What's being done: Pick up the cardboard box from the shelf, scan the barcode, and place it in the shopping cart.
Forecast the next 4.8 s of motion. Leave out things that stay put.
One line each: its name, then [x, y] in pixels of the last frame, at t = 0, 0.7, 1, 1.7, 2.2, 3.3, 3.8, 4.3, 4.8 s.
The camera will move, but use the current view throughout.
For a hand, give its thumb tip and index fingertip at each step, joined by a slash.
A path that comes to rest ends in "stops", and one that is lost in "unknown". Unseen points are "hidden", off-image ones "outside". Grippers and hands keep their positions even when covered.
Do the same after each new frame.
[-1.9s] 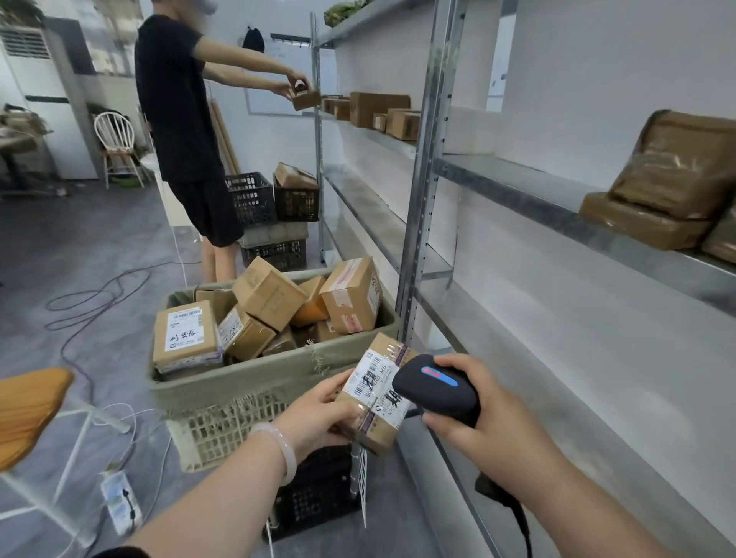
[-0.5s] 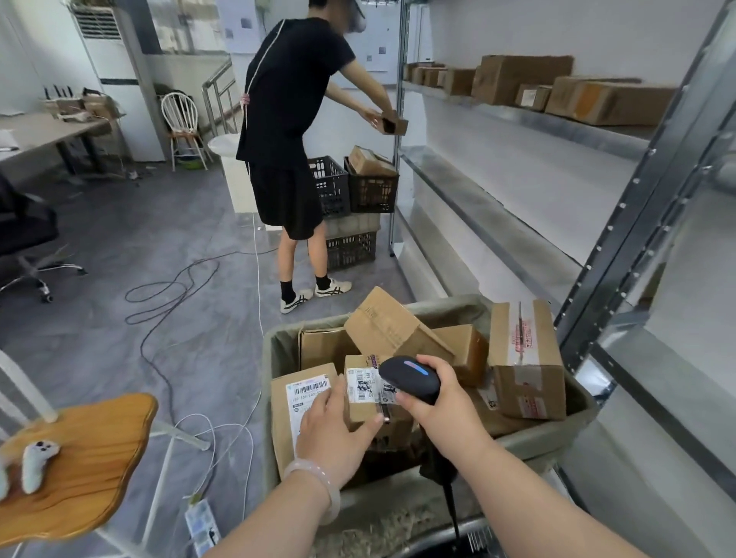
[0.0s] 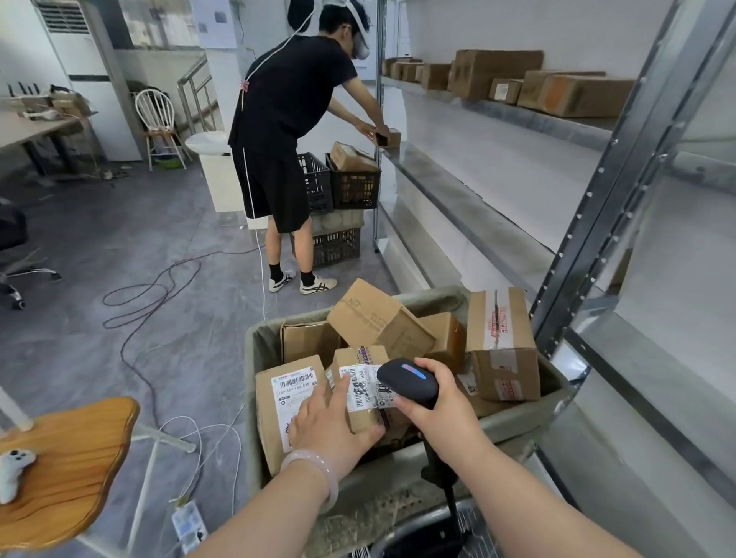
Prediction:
black barcode scanner: [408, 383] [510, 409] outside hidden hidden hidden hidden outside outside
small cardboard box with dark tape stripe: [362, 389] [352, 401] stops
cardboard box with yellow-cornered label: hidden hidden hidden hidden hidden hidden hidden outside [458, 448]
left hand: [381, 420]/[344, 367] [459, 417]/[427, 351] outside unknown
right hand: [395, 399]/[414, 360] [491, 429]/[517, 383] outside unknown

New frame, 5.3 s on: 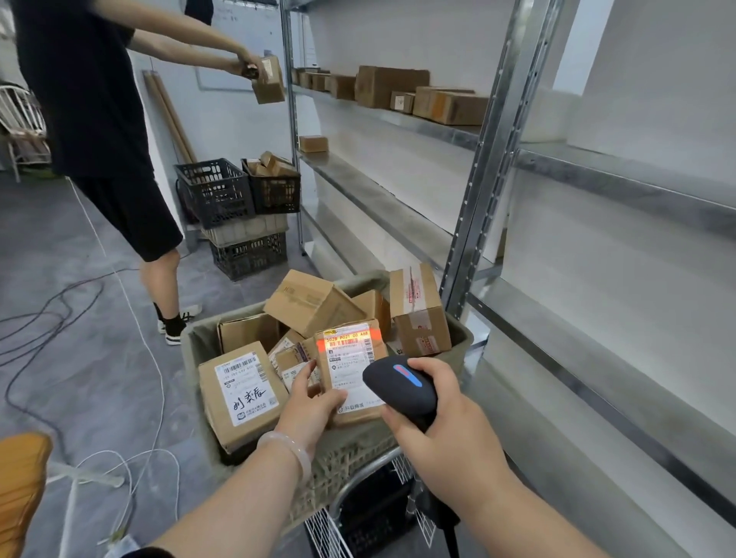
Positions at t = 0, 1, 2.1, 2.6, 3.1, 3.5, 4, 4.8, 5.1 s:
black barcode scanner: [400, 391] [408, 324] [492, 346] outside outside outside outside outside [633, 280]
cardboard box with yellow-cornered label: [353, 370] [364, 327] [375, 345] stops
taped cardboard box with handwritten label: outside outside outside outside outside outside outside [607, 226] [546, 268]
left hand: [345, 395]/[321, 360] [359, 337]/[327, 324] [458, 347]/[442, 306] [706, 396]/[694, 331] outside outside outside [630, 263]/[587, 246] [584, 305]/[524, 268]
right hand: [384, 411]/[408, 366] [395, 333]/[412, 308] [472, 357]/[497, 330] [731, 417]/outside outside outside outside [716, 251]/outside [598, 305]/[650, 257]

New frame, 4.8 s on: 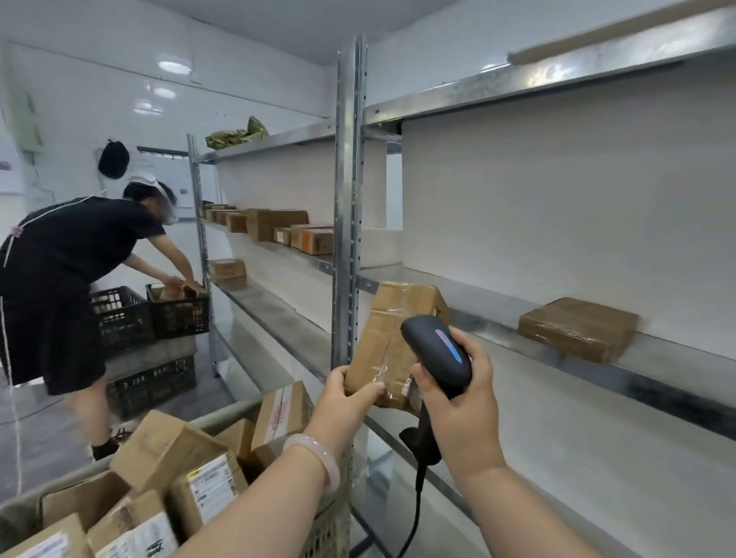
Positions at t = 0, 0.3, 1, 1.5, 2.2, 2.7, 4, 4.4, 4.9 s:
black barcode scanner: [437, 354] [372, 399] [368, 428] [358, 444] [347, 464] [355, 439] [262, 392] [276, 392] [388, 363]
taped cardboard box with handwritten label: [394, 343] [357, 384] [331, 422] [320, 434] [301, 456] [303, 445] [229, 408] [230, 407] [232, 417]
left hand: [386, 380]/[366, 366] [361, 422]/[325, 390] [331, 474]/[297, 427] [304, 468]/[290, 430] [282, 481]/[272, 446] [292, 470]/[283, 456] [238, 425]/[209, 395] [246, 421]/[220, 394] [374, 375]/[360, 334]
right hand: [412, 371]/[446, 333] [353, 425]/[376, 379] [350, 448]/[373, 409] [341, 473]/[359, 424] [336, 496]/[345, 442] [343, 462]/[354, 420] [251, 404]/[265, 378] [263, 405]/[279, 377] [372, 377]/[394, 346]

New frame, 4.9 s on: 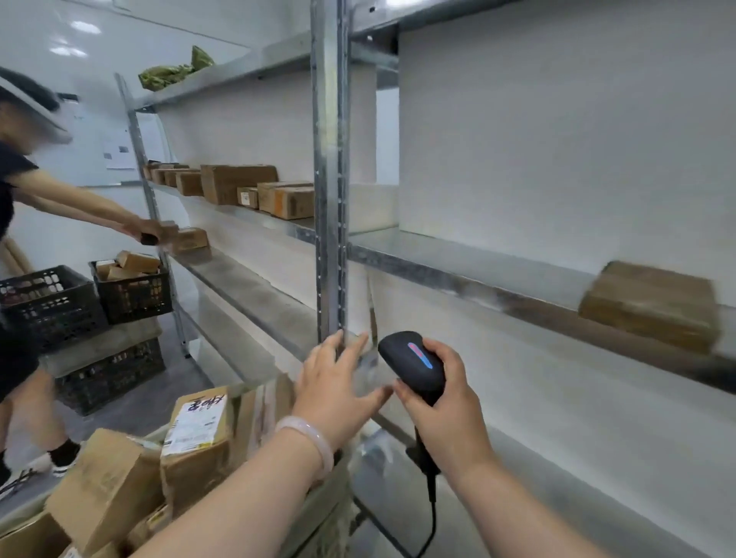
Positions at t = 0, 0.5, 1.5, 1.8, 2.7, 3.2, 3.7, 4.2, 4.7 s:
black barcode scanner: [413, 366] outside [625, 254] [537, 315] [491, 417] [366, 533] outside outside outside
flat cardboard box with blue-cornered label: [651, 304] [700, 287] [578, 246] [491, 327] [419, 429] [267, 497] [107, 550] outside outside
left hand: [390, 379]/[365, 324] [660, 316]/[616, 256] [565, 301]/[519, 262] [465, 352]/[457, 332] [400, 469]/[391, 431] outside/[251, 509] outside outside outside
right hand: [392, 385]/[420, 343] [721, 325]/outside [593, 270]/[639, 226] [515, 327]/[541, 288] [473, 441]/[494, 396] outside/[363, 493] outside outside/[77, 538] outside/[34, 543]

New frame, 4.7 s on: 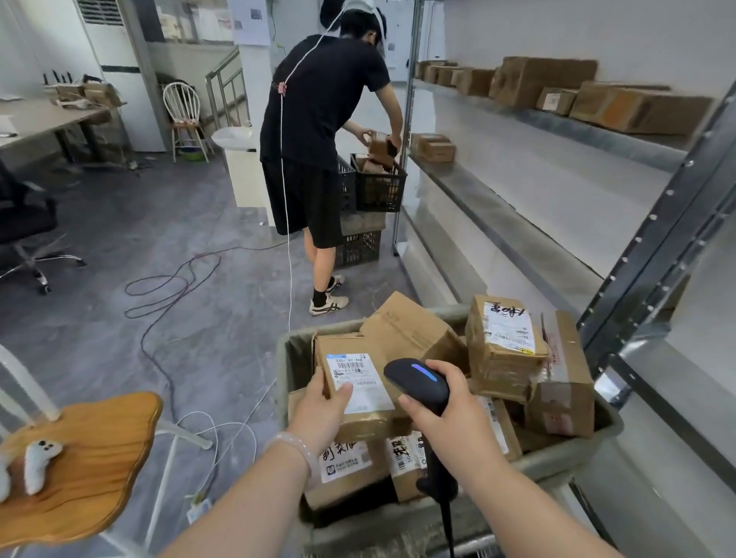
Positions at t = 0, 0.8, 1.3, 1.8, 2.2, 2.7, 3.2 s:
black barcode scanner: [417, 385] [504, 418] outside outside outside outside outside
flat cardboard box with blue-cornered label: [358, 385] [346, 374] [346, 374] hidden hidden hidden hidden
left hand: [347, 381]/[333, 360] [455, 403]/[446, 352] outside outside outside outside outside
right hand: [403, 397]/[423, 366] [482, 432]/[516, 397] outside outside outside outside outside

